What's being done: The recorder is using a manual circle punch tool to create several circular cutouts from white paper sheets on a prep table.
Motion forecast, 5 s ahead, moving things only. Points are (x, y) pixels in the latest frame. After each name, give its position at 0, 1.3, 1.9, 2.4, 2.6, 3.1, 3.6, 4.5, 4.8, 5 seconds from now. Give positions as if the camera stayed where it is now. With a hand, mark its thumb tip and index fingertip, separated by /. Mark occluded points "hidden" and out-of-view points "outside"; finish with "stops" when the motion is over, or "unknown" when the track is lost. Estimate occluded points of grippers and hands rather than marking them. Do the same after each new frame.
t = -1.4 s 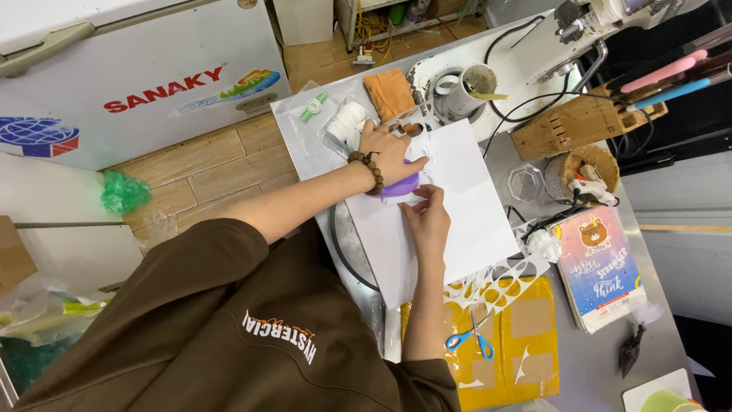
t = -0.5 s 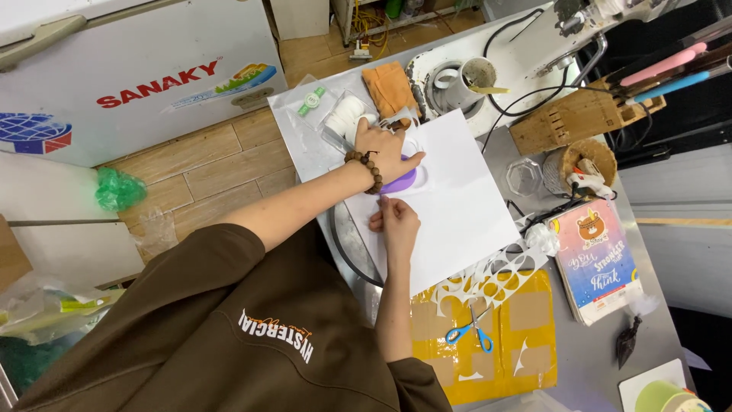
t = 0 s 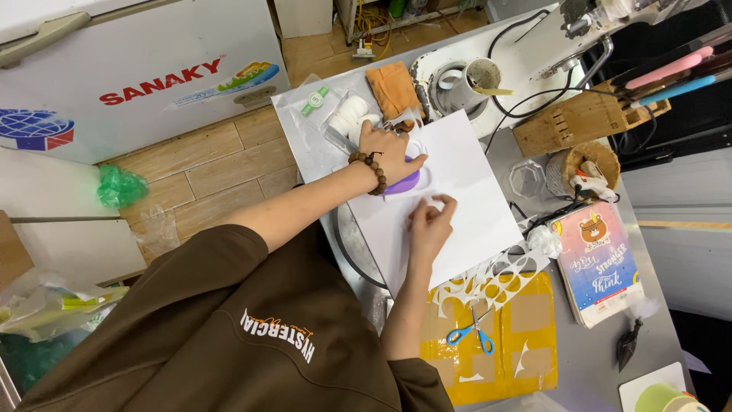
purple circle punch: (400, 179) (405, 176) (397, 174) (393, 169) (392, 162) (434, 222) (430, 197) (451, 244) (438, 241) (438, 241)
punched white paper strip: (409, 195) (406, 195) (506, 238) (518, 247) stops
stack of white paper circles: hidden hidden hidden hidden hidden hidden (430, 232) (459, 314) (442, 319) (412, 299)
left hand: (422, 160)/(398, 149) (431, 157)/(420, 128) (424, 163)/(415, 147) (404, 158)/(400, 142) (386, 132)/(395, 139) (438, 215)/(439, 187) (421, 168)/(432, 166) (463, 257)/(461, 229) (402, 180)/(422, 173) (389, 185)/(414, 173)
right hand: (423, 200)/(434, 198) (412, 201)/(420, 193) (497, 262)/(514, 261) (477, 270)/(489, 262) (445, 219)/(447, 204) (478, 236)/(470, 200) (453, 223)/(439, 192) (490, 321)/(491, 307) (470, 320)/(480, 309) (444, 294)/(444, 279)

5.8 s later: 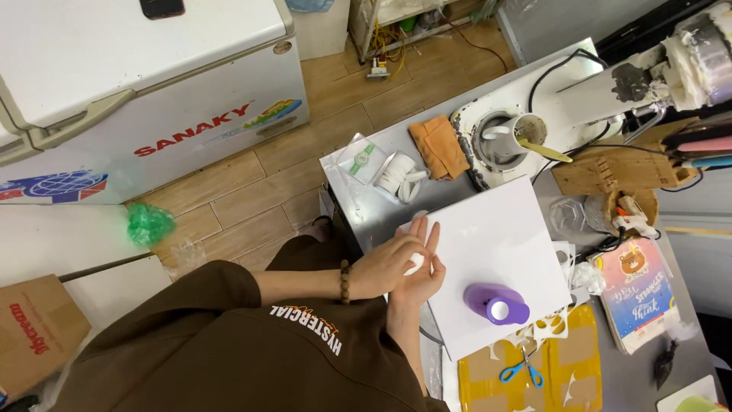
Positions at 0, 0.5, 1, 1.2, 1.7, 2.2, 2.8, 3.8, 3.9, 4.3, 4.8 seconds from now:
purple circle punch: (495, 304) (495, 304) (495, 304) (495, 304) (495, 304) (495, 304) (537, 386) outside (523, 404) (567, 346) (477, 285)
white square board: (486, 267) (486, 267) (486, 267) (486, 267) (486, 267) (486, 267) (486, 265) (502, 285) (504, 287) (496, 291) (491, 313)
round metal turntable: (427, 323) (427, 323) (427, 323) (427, 323) (427, 323) (427, 323) (419, 275) (427, 275) (428, 279) (411, 280) (415, 274)
stack of white paper circles: (413, 262) (408, 208) (400, 169) (400, 167) (399, 166) (397, 172) stops
left hand: (414, 267)/(424, 255) (401, 218)/(425, 201) (411, 173)/(421, 157) (415, 180)/(422, 158) (415, 197)/(417, 162) (414, 222)/(422, 180) (506, 348)/(523, 298) (465, 351)/(512, 319) (473, 346)/(514, 319) (455, 367)/(481, 338) (440, 341)/(465, 323)
right hand: (435, 255)/(436, 222) (459, 243)/(457, 224) (433, 235)/(431, 222) (432, 235)/(430, 222) (428, 234)/(426, 221) (478, 306)/(526, 309) (549, 392)/(556, 397) outside (524, 406)/outside (562, 341)/(585, 347) (472, 295)/(506, 274)

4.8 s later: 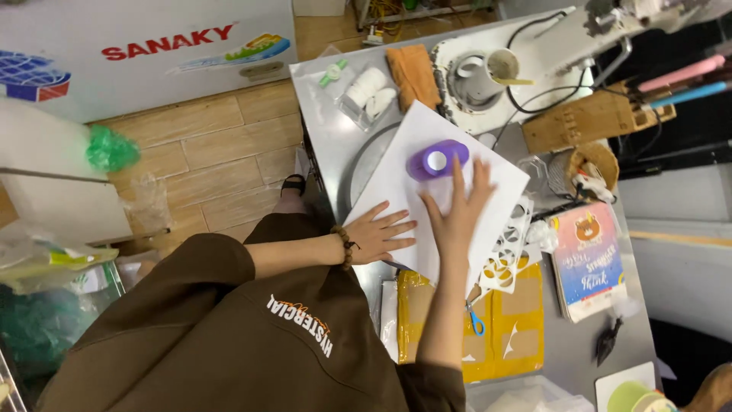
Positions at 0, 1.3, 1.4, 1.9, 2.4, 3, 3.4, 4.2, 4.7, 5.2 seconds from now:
white square board: (436, 197) (380, 272) stops
round metal turntable: (369, 167) (355, 214) stops
left hand: (390, 259)/(416, 239) (372, 300)/(376, 293) (381, 302)/(387, 295) (405, 299)/(400, 288) (408, 291)/(401, 282) (410, 288)/(403, 278) (412, 289)/(402, 276) (394, 277)/(390, 267) (392, 270)/(387, 264) (398, 265)/(394, 257)
right hand: (423, 193)/(456, 160) (401, 310)/(416, 305) (404, 307)/(415, 302) (405, 301)/(410, 301) (405, 296)/(411, 295) (405, 294)/(411, 291) stops

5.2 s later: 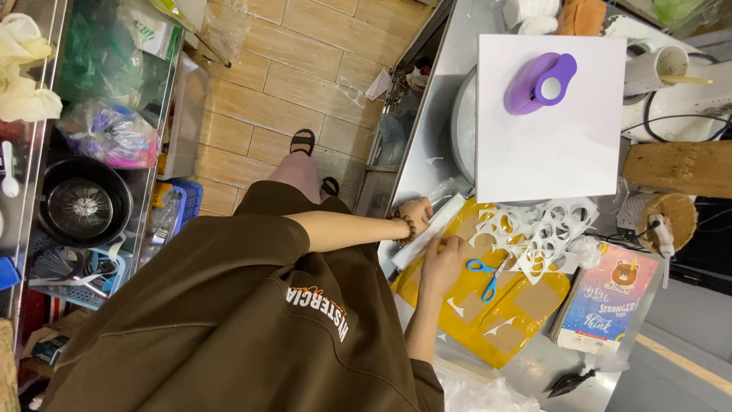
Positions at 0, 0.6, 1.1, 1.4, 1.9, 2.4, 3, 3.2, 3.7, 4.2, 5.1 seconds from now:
white paper sheet: (430, 230) (431, 226) (419, 209) (420, 210) (411, 209) (521, 326) (490, 284) (490, 284) (486, 282) (482, 281) (480, 280)
left hand: (428, 222)/(428, 213) (432, 219)/(427, 214) (415, 199)/(409, 190) (410, 205)/(409, 177) (367, 195)/(414, 196) (422, 227)/(429, 217) (438, 235)/(422, 226) (439, 230)/(426, 213) (439, 230)/(436, 224) (436, 215)/(426, 203) (439, 223)/(439, 209)
right hand: (437, 236)/(443, 242) (441, 235)/(445, 242) (443, 236)/(448, 242) (444, 234)/(448, 240) (424, 228)/(469, 200) (479, 311)/(480, 306) (478, 307)/(476, 287) stops

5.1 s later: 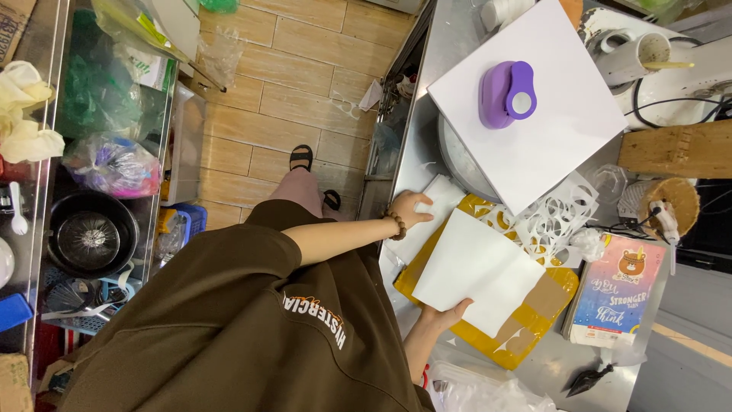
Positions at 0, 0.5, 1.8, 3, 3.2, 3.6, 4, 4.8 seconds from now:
purple circle punch: (508, 94) (508, 94) (508, 94) (508, 94) (508, 94) (511, 85) (561, 44) (546, 67)
white paper sheet: (478, 271) (481, 272) (553, 260) (658, 94) outside (529, 233) (489, 191) (467, 200)
left hand: (431, 218)/(429, 203) (434, 222)/(424, 219) (476, 232)/(501, 174) (587, 24)/(591, 14) (615, 19)/(631, 5) (475, 100)/(519, 85) (528, 67)/(568, 38) (522, 80)/(558, 64)
right hand: (474, 300)/(469, 278) (476, 300)/(470, 280) (522, 299)/(552, 289) (594, 126)/(609, 127) (644, 197)/(611, 204) (534, 270)/(539, 269) (500, 227)/(502, 226) (479, 233)/(480, 232)

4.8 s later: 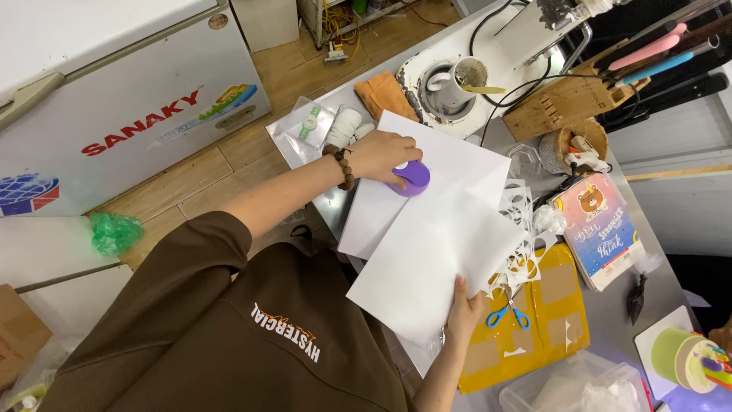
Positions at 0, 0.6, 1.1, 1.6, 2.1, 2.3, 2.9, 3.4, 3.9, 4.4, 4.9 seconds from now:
purple circle punch: (408, 176) (408, 182) (416, 180) (407, 173) (411, 174) (412, 175) (446, 199) (446, 202) (446, 202) (437, 204) (433, 204)
white square board: (426, 200) (426, 200) (431, 196) (428, 188) (429, 192) (429, 192) (439, 196) (449, 205) (440, 205) (447, 201) (447, 201)
white paper sheet: (436, 259) (437, 264) (417, 254) (413, 255) (417, 258) (416, 260) (439, 282) (447, 280) (446, 277) (453, 269) (434, 262)
left hand: (401, 191)/(414, 162) (439, 184)/(438, 165) (445, 174)/(417, 164) (430, 175)/(406, 158) (428, 169)/(408, 162) (438, 172)/(415, 162) (473, 210)/(458, 180) (405, 170)/(409, 145) (385, 190)/(404, 164) (425, 197)/(444, 187) (425, 229)/(460, 183)
right hand: (462, 280)/(462, 273) (464, 283)/(464, 277) (444, 263)/(446, 256) (445, 262)/(445, 255) (446, 263)/(448, 256) (448, 264)/(449, 257) (469, 288)/(470, 282) (471, 294)/(473, 287) (472, 293)/(475, 286) (480, 284)/(479, 277) (465, 274)/(463, 268)

